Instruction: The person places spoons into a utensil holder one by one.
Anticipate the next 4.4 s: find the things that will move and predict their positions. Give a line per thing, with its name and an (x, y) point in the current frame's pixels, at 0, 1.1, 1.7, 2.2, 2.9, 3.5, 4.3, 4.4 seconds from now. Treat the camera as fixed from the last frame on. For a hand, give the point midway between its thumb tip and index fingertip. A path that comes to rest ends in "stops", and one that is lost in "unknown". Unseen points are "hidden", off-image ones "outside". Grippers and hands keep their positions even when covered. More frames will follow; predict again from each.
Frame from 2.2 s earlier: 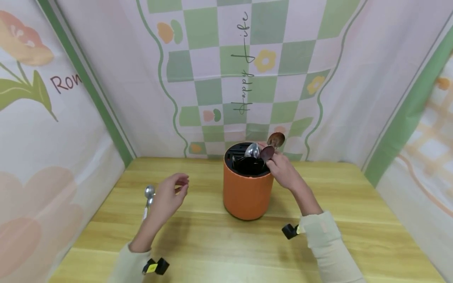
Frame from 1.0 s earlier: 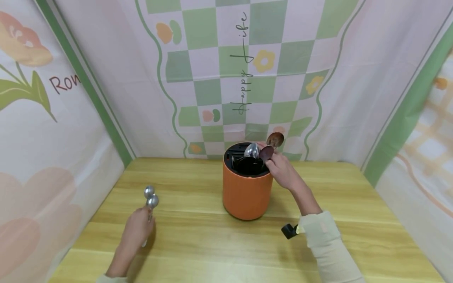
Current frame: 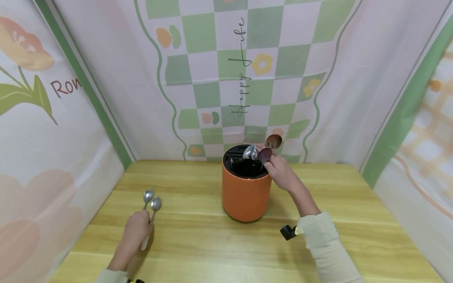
metal spoon with white handle: (151, 222) (172, 206) (192, 187) (213, 164) (232, 149) hidden hidden hidden
left hand: (160, 226) (182, 207) (202, 192) (225, 169) (243, 154) (233, 163) (200, 189) (196, 193)

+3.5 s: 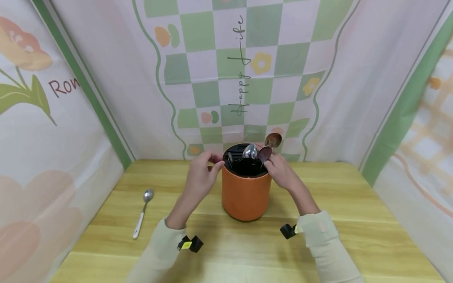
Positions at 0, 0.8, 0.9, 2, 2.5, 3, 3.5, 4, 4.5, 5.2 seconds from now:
metal spoon with white handle: (143, 211) (143, 211) (143, 211) (144, 210) (143, 212) (143, 212) (150, 207) (163, 197) (175, 192) (194, 182)
left hand: (233, 162) (200, 188) (195, 192) (157, 211) (150, 220) (150, 223) (158, 216) (171, 206) (185, 201) (202, 193)

